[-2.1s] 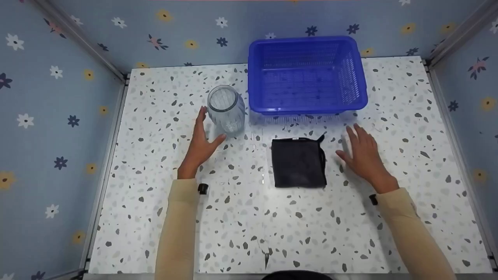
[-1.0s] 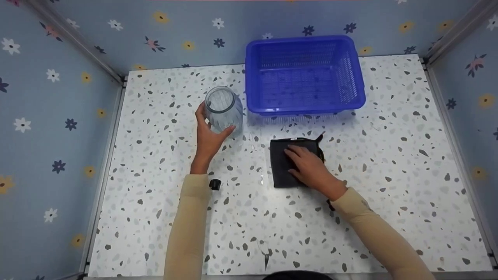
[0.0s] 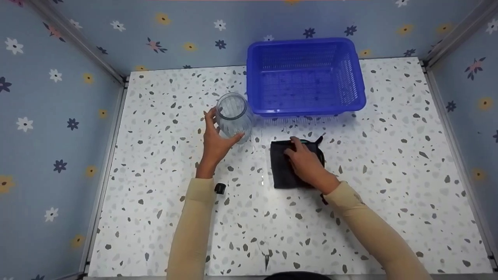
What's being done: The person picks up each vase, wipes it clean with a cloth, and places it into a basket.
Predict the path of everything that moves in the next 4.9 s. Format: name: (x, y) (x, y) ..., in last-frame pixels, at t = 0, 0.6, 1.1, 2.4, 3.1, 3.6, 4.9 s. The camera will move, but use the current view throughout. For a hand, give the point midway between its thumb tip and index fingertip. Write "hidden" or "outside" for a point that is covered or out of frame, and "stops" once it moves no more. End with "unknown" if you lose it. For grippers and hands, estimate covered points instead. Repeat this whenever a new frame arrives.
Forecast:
clear ribbed glass vase: (234, 117) (241, 120) (246, 124) (264, 131) stops
dark folded cloth: (297, 164) (297, 165) (298, 166) (292, 133) (291, 132) (290, 134) (289, 136)
left hand: (225, 116) (232, 120) (237, 123) (254, 131) (258, 134) stops
right hand: (282, 151) (285, 142) (283, 143) (298, 120) (289, 126) (284, 126) (283, 127)

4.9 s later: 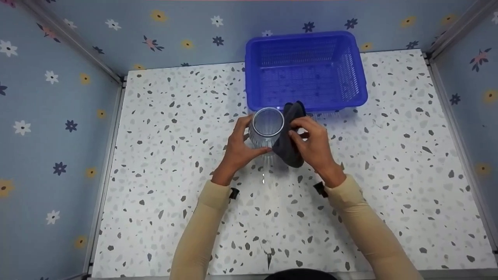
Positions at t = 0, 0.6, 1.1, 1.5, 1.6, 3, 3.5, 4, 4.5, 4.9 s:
dark folded cloth: (289, 135) (291, 136) (290, 142) (288, 149) (288, 148) (289, 134) (288, 143) (287, 149) (290, 137) (288, 132)
right hand: (283, 125) (285, 128) (284, 133) (280, 138) (280, 138) (284, 123) (284, 130) (281, 135) (285, 125) (281, 121)

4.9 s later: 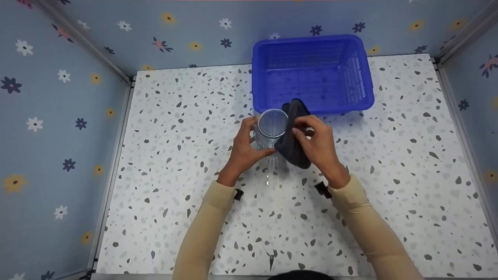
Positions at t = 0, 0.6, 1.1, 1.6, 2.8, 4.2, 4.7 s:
dark folded cloth: (293, 135) (293, 135) (294, 139) (292, 150) (294, 133) (292, 152) (297, 138)
right hand: (287, 123) (289, 125) (290, 127) (289, 137) (289, 122) (287, 137) (291, 126)

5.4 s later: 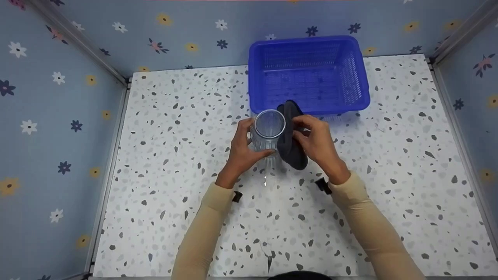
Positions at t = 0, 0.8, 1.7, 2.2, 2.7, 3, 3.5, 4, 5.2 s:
dark folded cloth: (291, 135) (289, 153) (293, 140) (293, 137) (293, 140) (294, 142) (293, 140) (292, 139) (293, 147)
right hand: (285, 123) (284, 136) (288, 127) (288, 124) (290, 128) (291, 129) (290, 128) (288, 126) (289, 134)

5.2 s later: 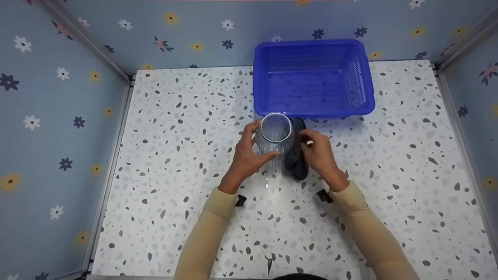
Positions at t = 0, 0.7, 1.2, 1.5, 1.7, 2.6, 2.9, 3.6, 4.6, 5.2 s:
dark folded cloth: (296, 149) (296, 142) (298, 145) (297, 148) (295, 152) (297, 147) (297, 142) (298, 144) (294, 161) (299, 146)

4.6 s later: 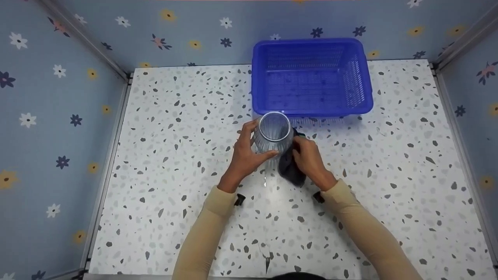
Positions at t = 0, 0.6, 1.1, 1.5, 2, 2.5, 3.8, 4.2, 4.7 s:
dark folded cloth: (292, 159) (297, 145) (295, 141) (296, 143) (293, 154) (293, 160) (294, 142) (293, 150) (290, 160)
right hand: (286, 143) (293, 131) (290, 126) (292, 130) (288, 139) (287, 142) (290, 129) (290, 136) (286, 142)

